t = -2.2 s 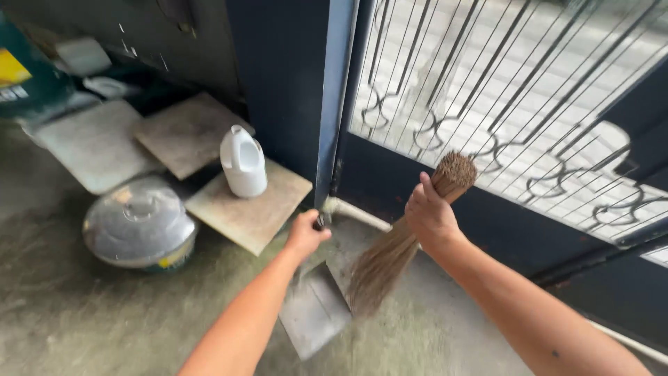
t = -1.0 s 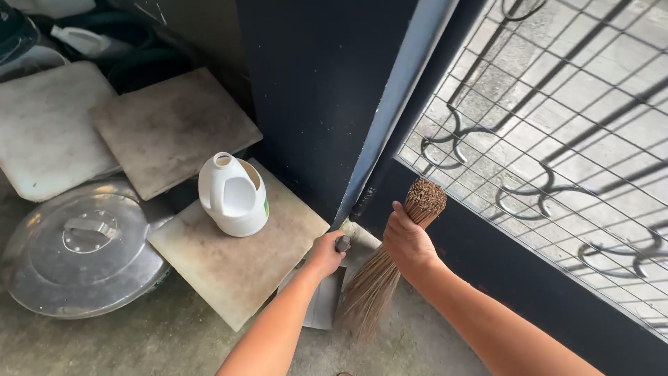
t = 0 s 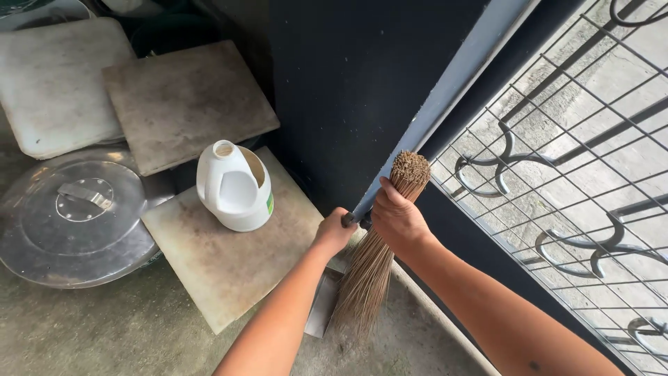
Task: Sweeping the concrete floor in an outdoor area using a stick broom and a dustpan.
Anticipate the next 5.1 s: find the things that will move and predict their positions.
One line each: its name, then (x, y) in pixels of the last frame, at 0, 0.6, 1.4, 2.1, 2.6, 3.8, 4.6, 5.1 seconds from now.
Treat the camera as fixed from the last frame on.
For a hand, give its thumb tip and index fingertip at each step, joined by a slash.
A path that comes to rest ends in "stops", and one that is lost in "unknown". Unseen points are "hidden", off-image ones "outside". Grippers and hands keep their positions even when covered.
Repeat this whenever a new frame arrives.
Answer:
stick broom with yellow band: (376, 251) (375, 239) (365, 252) (302, 267) (125, 346) outside hidden hidden
long-handled metal dustpan: (324, 301) (328, 297) (287, 328) (287, 328) (287, 328) (287, 328) hidden hidden
left hand: (356, 224)/(349, 217) (362, 206)/(361, 200) (387, 207)/(373, 191) (329, 205)/(310, 181) (139, 296)/(107, 205) outside unknown
right hand: (392, 217)/(392, 209) (394, 201)/(391, 194) (394, 205)/(380, 197) (330, 196)/(316, 156) (109, 189)/(108, 208) unknown

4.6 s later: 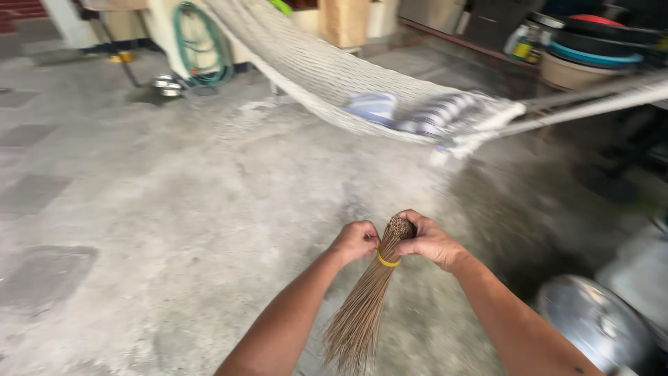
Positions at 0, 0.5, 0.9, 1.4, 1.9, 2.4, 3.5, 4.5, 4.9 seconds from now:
stick broom with yellow band: (371, 292) (278, 254) (221, 215) (179, 168) (129, 133) (85, 116) (43, 67) outside outside
left hand: (378, 244)/(377, 241) (284, 208)/(284, 209) (218, 167)/(219, 168) (151, 134)/(155, 135) (108, 110)/(110, 113) (59, 88)/(62, 92) (22, 51)/(25, 56) outside outside
right hand: (397, 251)/(392, 223) (292, 210)/(291, 187) (224, 174)/(234, 157) (165, 141)/(167, 133) (111, 111)/(112, 103) (70, 90)/(72, 87) (30, 52)/(28, 45) outside outside

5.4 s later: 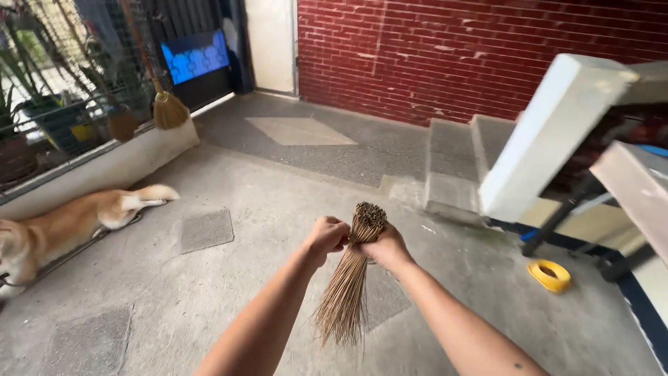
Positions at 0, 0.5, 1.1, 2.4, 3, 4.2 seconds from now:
stick broom with yellow band: (351, 272) (326, 195) (302, 143) (262, 79) (245, 63) (240, 39)
left hand: (348, 229)/(350, 233) (325, 167)/(326, 172) (303, 124)/(304, 127) (262, 67)/(262, 69) (243, 50)/(244, 52) (236, 24)/(237, 27)
right hand: (353, 248)/(357, 229) (327, 178)/(331, 170) (303, 126)/(306, 123) (260, 65)/(262, 63) (243, 45)/(246, 40) (246, 23)/(246, 24)

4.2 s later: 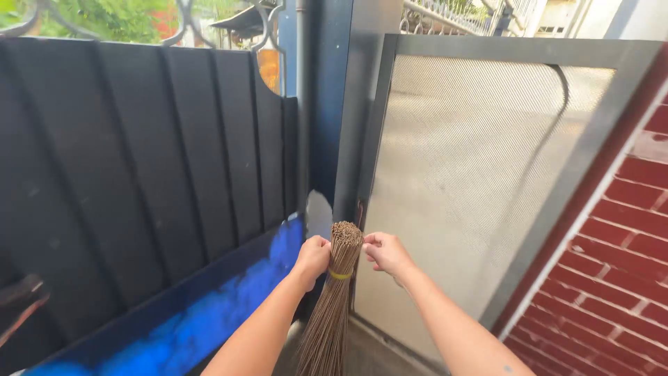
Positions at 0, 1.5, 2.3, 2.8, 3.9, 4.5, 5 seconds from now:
stick broom with yellow band: (332, 303) (353, 228) (332, 239) (329, 269) outside outside (411, 320)
metal-framed mesh door: (475, 198) (440, 167) (438, 183) (460, 194) (558, 300) (600, 320) (600, 320)
left hand: (330, 242)/(331, 248) (354, 203)/(357, 206) (344, 209)/(348, 213) (355, 240)/(356, 242) outside (475, 349)/(475, 358) (450, 270)/(448, 274)
right hand: (365, 245)/(363, 240) (358, 211)/(357, 214) (355, 247)/(355, 250) (354, 293)/(361, 301) outside outside (423, 283)/(440, 274)

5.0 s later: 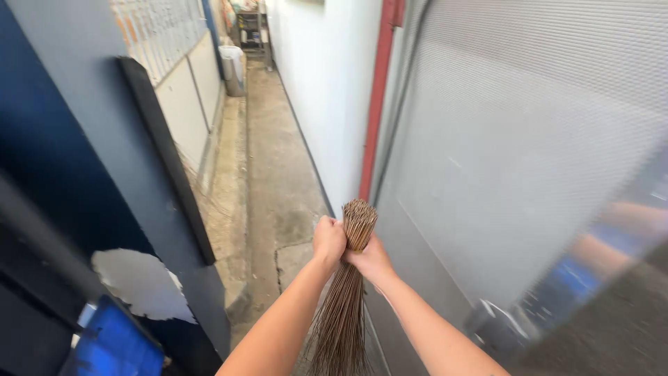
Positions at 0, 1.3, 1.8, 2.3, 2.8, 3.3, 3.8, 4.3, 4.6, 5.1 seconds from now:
stick broom with yellow band: (344, 292) (251, 136) (203, 91) (162, 53) (127, 48) (99, 48) (92, 49) (89, 58) (94, 54) (95, 57)
left hand: (340, 220)/(338, 225) (232, 112)/(234, 113) (172, 71)/(176, 74) (105, 42)/(103, 47) (53, 33)/(44, 33) (19, 36)/outside (5, 16)/outside (4, 33)/outside (12, 28)/outside (2, 26)/outside
right hand: (338, 253)/(343, 233) (238, 111)/(234, 101) (189, 69)/(180, 66) (134, 40)/(124, 39) (73, 23)/(52, 21) (24, 9)/outside outside outside outside outside

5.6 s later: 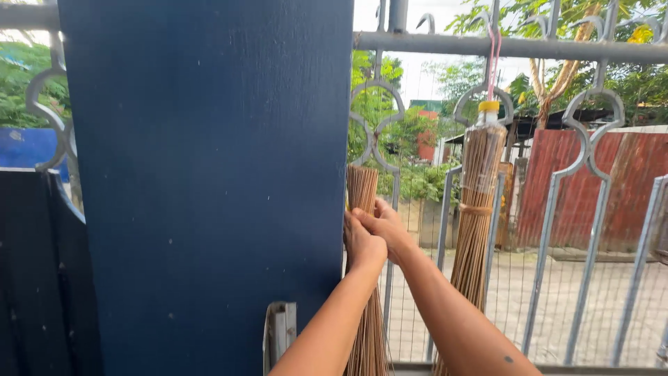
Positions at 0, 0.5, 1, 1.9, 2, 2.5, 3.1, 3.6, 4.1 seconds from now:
stick broom with yellow band: (372, 298) outside outside outside outside outside hidden hidden hidden
left hand: (370, 228)/(345, 211) (404, 220)/(388, 207) (402, 285)/(412, 276) outside outside outside unknown
right hand: (354, 211)/(359, 201) (404, 222)/(403, 217) (413, 276)/(413, 285) outside outside unknown

